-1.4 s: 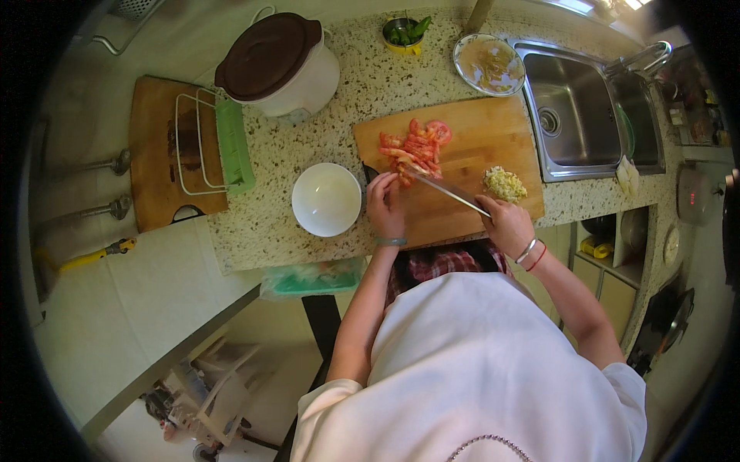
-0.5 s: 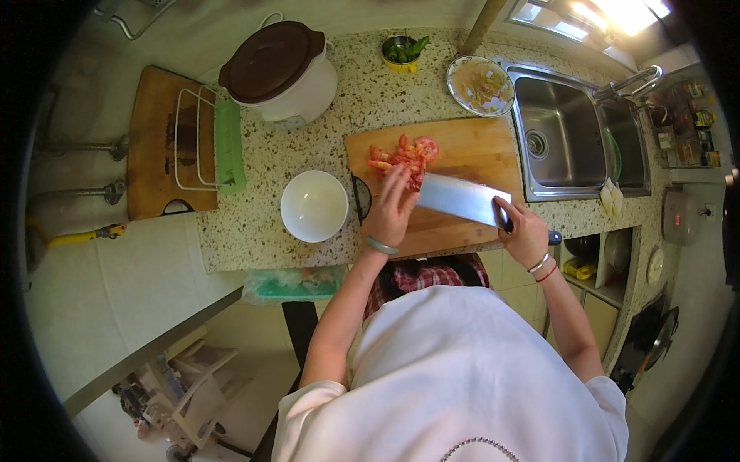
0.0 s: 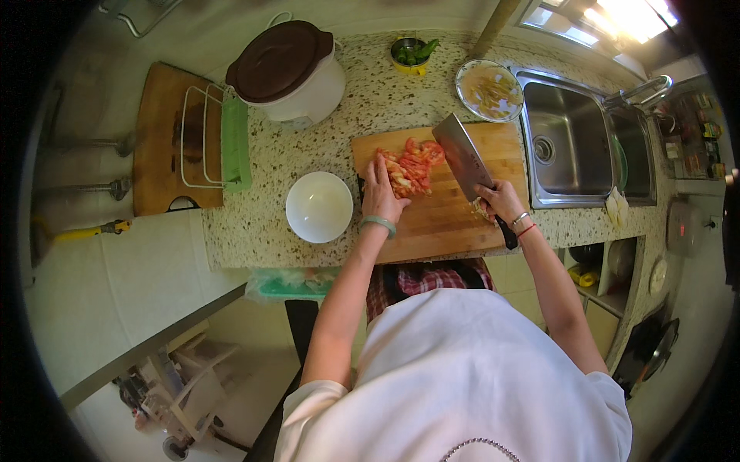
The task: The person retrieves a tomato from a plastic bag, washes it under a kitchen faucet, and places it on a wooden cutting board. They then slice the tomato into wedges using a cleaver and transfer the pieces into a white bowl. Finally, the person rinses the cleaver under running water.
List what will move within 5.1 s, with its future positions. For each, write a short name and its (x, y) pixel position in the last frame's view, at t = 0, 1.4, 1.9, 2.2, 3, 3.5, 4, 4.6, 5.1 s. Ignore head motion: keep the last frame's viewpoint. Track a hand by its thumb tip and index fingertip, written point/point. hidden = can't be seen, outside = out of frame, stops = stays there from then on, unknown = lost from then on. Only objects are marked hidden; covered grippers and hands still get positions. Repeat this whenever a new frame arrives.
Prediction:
steel cleaver with black handle: (467, 164) (447, 213) (440, 214) (381, 224) (454, 176) (452, 167) (457, 196) (428, 204) (406, 207)
bunch of tomato wedges: (412, 171) (419, 191) (399, 195) (336, 207) (322, 206) stops
bunch of tomato wedges: hidden (407, 157) (407, 157) (407, 157) (407, 157) (420, 158) (411, 180) (410, 181) (382, 184)
left hand: (406, 199)/(378, 153) (428, 207)/(406, 166) (408, 208)/(383, 167) (356, 218)/(322, 188) (386, 202)/(375, 181) (406, 169)/(404, 141) (404, 212)/(383, 173) (411, 201)/(402, 162) (386, 202)/(369, 165)
right hand: (475, 186)/(479, 196) (455, 239)/(459, 248) (451, 243)/(457, 253) (406, 248)/(416, 258) (463, 206)/(465, 214) (460, 193)/(461, 199) (465, 223)/(466, 233) (431, 230)/(432, 240) (415, 235)/(417, 246)

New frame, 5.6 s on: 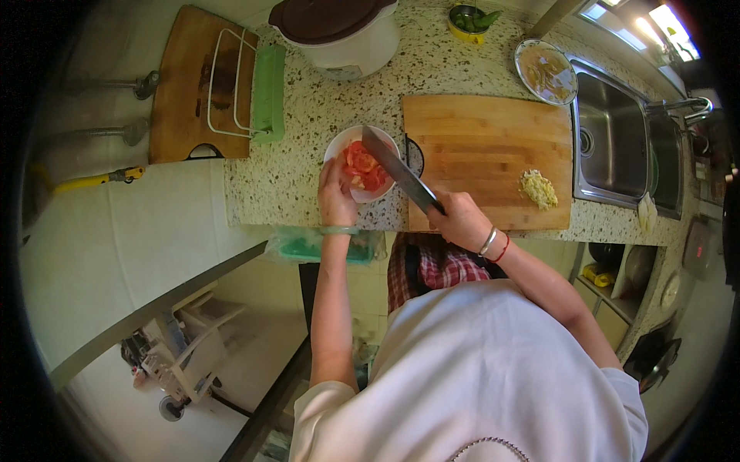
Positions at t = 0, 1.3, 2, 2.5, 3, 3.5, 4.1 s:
steel cleaver with black handle: (399, 171) (436, 166) (506, 134) (617, 166) (546, 143) (480, 130) (510, 126)
left hand: (348, 178)/(341, 154) (421, 177)/(416, 155) (438, 160)/(435, 140) (472, 151)/(473, 136) (523, 177)/(530, 166) (452, 172)/(452, 163) (452, 174)/(452, 164)
right hand: (428, 211)/(431, 211) (456, 196)/(457, 205) (520, 165)/(522, 173) (611, 190)/(609, 194) (571, 175)/(570, 159) (489, 167)/(487, 165) (523, 157)/(523, 159)

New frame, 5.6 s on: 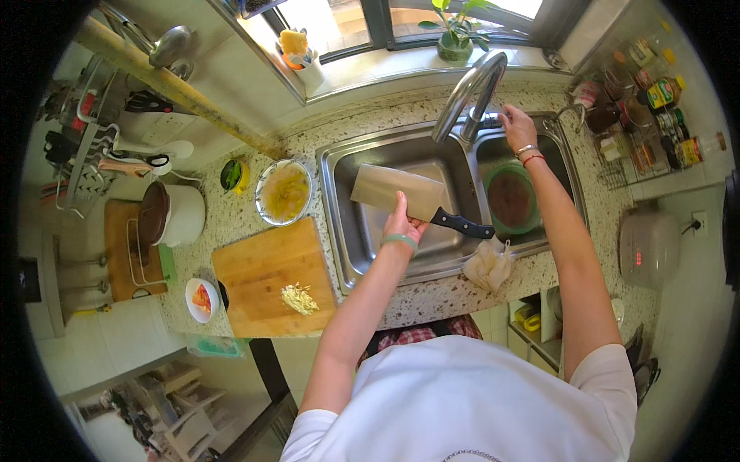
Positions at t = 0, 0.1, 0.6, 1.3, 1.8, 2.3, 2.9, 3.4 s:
steel cleaver with black handle: (407, 194) (407, 190) (415, 194) (414, 197) (414, 200) (400, 213) (302, 256) (271, 266)
left hand: (400, 192)/(412, 195) (401, 185)/(413, 189) (417, 192)/(416, 192) (404, 192)/(419, 198) (415, 197)/(422, 200) (413, 227)/(408, 221) (368, 277)/(373, 277) (356, 302)/(363, 299)
right hand: (501, 113)/(507, 103) (501, 112)/(503, 109) (508, 124)/(514, 115) (510, 109)/(512, 103) (475, 192)/(471, 191) (426, 256)/(431, 247) (349, 273)/(342, 256) (320, 270)/(313, 255)

